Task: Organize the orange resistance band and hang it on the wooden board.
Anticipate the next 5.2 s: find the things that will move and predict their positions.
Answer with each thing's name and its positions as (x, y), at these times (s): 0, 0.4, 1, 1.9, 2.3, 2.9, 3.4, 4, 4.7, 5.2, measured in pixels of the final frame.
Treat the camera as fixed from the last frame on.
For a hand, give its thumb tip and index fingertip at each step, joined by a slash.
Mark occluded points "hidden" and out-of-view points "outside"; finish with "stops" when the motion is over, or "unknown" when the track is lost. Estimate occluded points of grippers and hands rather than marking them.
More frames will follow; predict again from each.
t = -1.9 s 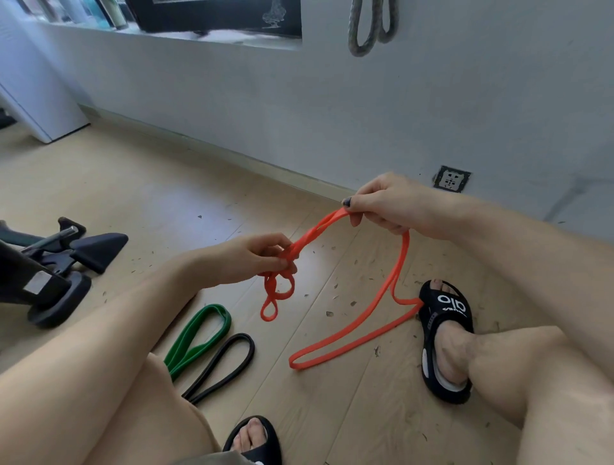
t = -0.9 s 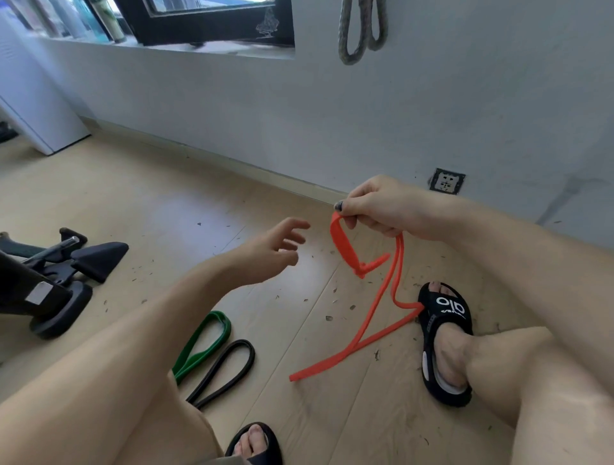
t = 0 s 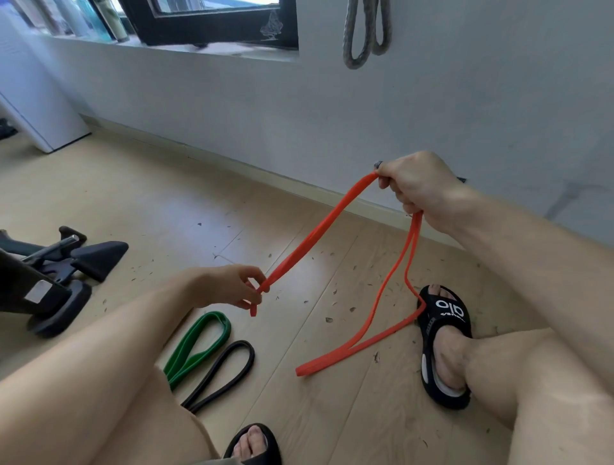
orange resistance band: (414, 230) (407, 240) (393, 260) (392, 272) (392, 272) (375, 273) (382, 266) (391, 270) (385, 280) (385, 280)
left hand: (258, 299)/(265, 294) (237, 320)/(234, 308) (332, 243)/(337, 221) (311, 238)/(327, 250) (309, 243)/(321, 261) (305, 238)/(317, 255) (297, 239)/(307, 256) (290, 243)/(301, 262) (288, 237)/(288, 264) (298, 241)/(284, 265)
right hand: (374, 167)/(380, 187) (357, 186)/(367, 204) (331, 211)/(349, 234) (329, 230)/(350, 254) (327, 231)/(346, 258) (310, 231)/(321, 252) (331, 226)/(337, 246) (332, 219)/(344, 243) (319, 227)/(333, 252) (324, 234)/(337, 252)

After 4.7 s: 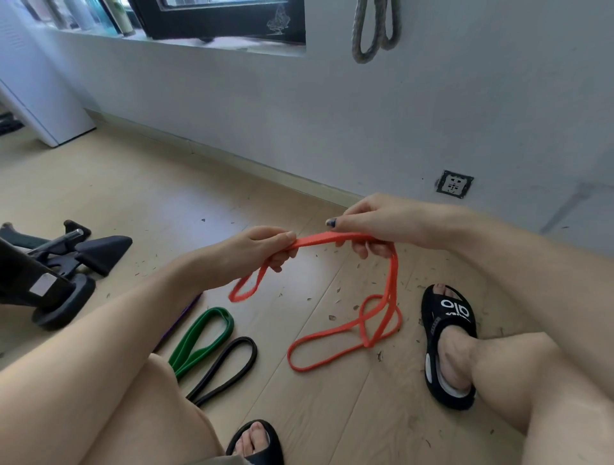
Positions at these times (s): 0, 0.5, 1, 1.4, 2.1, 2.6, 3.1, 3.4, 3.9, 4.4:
orange resistance band: (392, 278) (392, 278) (385, 279) (375, 286) (403, 280) (397, 276) (385, 284) (390, 288) (369, 285) (350, 283)
left hand: (294, 233)/(293, 260) (305, 237)/(290, 261) (302, 242)/(290, 270) (313, 241)/(312, 273) (269, 241)/(279, 239) (292, 259)/(286, 241) (312, 240)/(312, 248) (303, 230)/(301, 248) (269, 238)/(267, 252) (315, 244)/(313, 249)
right hand: (326, 223)/(340, 249) (331, 230)/(344, 249) (328, 228)/(344, 249) (309, 235)/(327, 259) (343, 207)/(354, 231) (336, 211)/(349, 235) (317, 223)/(330, 249) (318, 242)/(326, 249) (338, 239)/(333, 240) (329, 249)/(319, 243)

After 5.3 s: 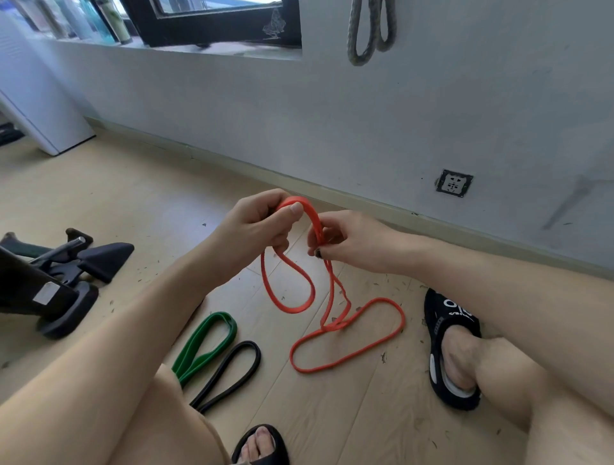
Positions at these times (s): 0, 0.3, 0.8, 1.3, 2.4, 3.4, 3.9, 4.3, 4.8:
orange resistance band: (331, 273) (336, 273) (354, 256) (356, 258) (340, 258) (326, 206) (313, 213) (312, 210) (298, 202)
left hand: (297, 208)/(291, 225) (271, 198)/(274, 215) (254, 268)/(257, 272) (312, 247)/(320, 246) (313, 247)/(313, 239) (284, 267)/(288, 269) (316, 238)/(316, 230) (291, 220)/(288, 228) (288, 232)/(292, 238)
right hand: (313, 249)/(309, 246) (318, 251)/(317, 241) (334, 230)/(323, 217) (322, 234)/(315, 212) (316, 233)/(306, 212) (324, 217)/(316, 191) (313, 222)/(304, 194) (328, 235)/(328, 228) (307, 186)/(303, 190)

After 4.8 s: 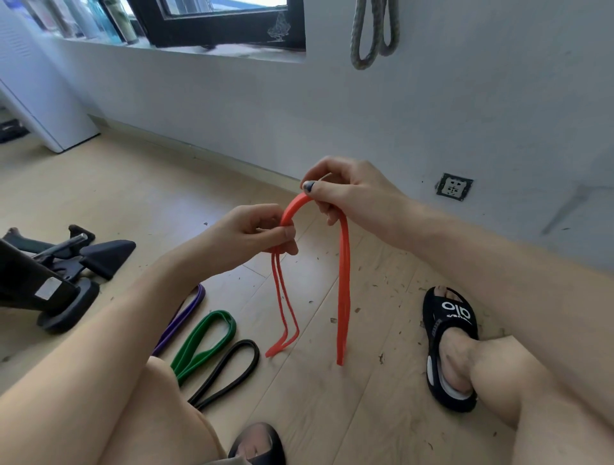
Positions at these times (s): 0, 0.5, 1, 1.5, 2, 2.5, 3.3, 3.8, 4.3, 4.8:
orange resistance band: (299, 201) (297, 186) (300, 196) (296, 198) (312, 259) (304, 256) (282, 247) (279, 252) (298, 258) (303, 263)
left hand: (289, 231)/(293, 236) (285, 211)/(289, 219) (296, 214)/(300, 217) (320, 225)/(324, 215) (340, 233)/(338, 227) (325, 226)/(324, 226) (305, 218)/(306, 215) (310, 225)/(308, 224) (318, 232)/(315, 231) (321, 247)/(325, 237)
right hand: (309, 185)/(305, 189) (311, 174)/(306, 181) (307, 181)/(306, 186) (302, 179)/(300, 183) (307, 167)/(303, 167) (317, 172)/(322, 167) (336, 178)/(333, 171) (337, 189)/(326, 186) (298, 178)/(306, 211) (305, 174)/(314, 194)

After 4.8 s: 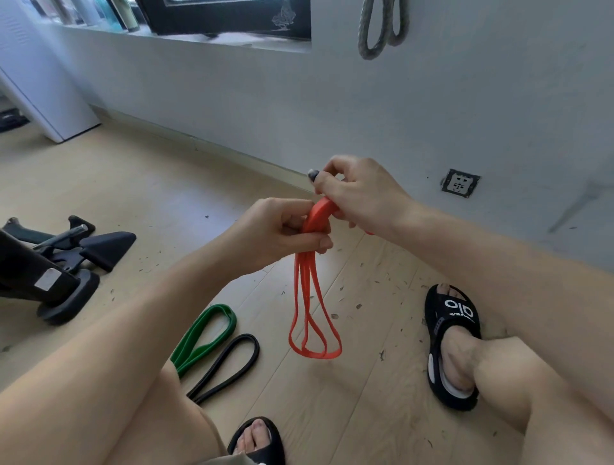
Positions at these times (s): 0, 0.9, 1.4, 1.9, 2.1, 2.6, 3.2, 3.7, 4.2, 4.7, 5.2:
orange resistance band: (306, 259) (302, 261) (311, 233) (319, 213) (311, 209) (321, 221) (318, 232) (317, 226) (320, 221) (324, 219) (320, 222)
left hand: (325, 242)/(329, 232) (324, 238)/(325, 243) (315, 248)/(320, 237) (323, 239)/(321, 236) (314, 223)/(314, 228) (319, 234)/(321, 238) (320, 240)/(318, 235) (308, 245)/(317, 236) (316, 244)/(318, 234) (303, 243)/(311, 237) (306, 248)/(314, 244)
right hand: (310, 167)/(319, 188) (302, 184)/(304, 195) (299, 200)/(308, 209) (323, 168)/(331, 181) (334, 180)/(339, 197) (318, 186)/(329, 229) (310, 212)/(328, 242) (315, 207)/(336, 230) (320, 199)/(341, 223) (324, 199)/(345, 222) (319, 200)/(340, 225)

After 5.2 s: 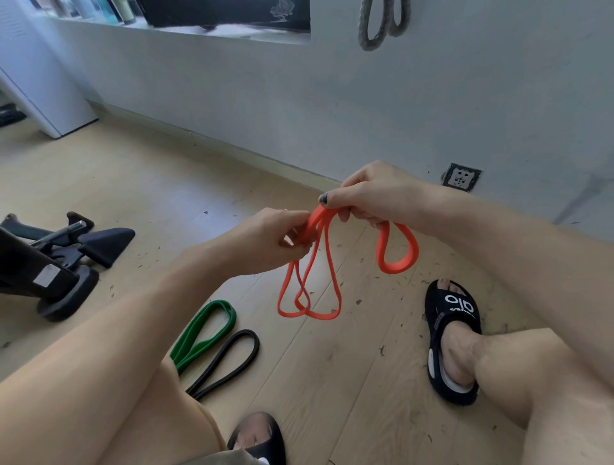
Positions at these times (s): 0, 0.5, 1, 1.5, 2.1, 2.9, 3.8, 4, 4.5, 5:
orange resistance band: (319, 217) (320, 213) (317, 216) (321, 205) (322, 199) (322, 197) (323, 195) (323, 189) (323, 200) (326, 194)
left hand: (305, 243)/(314, 239) (306, 242)/(313, 237) (313, 252)/(317, 241) (332, 224)/(324, 218) (322, 230)/(322, 226) (321, 235)/(321, 229) (317, 236)/(321, 230) (309, 231)/(314, 228) (327, 234)/(331, 233) (327, 226)/(325, 221)
right hand: (319, 194)/(340, 219) (320, 191)/(342, 215) (315, 193)/(337, 217) (321, 185)/(342, 209) (330, 175)/(349, 201) (330, 170)/(347, 197) (331, 172)/(348, 197) (338, 167)/(353, 192) (328, 174)/(346, 200) (349, 162)/(364, 186)

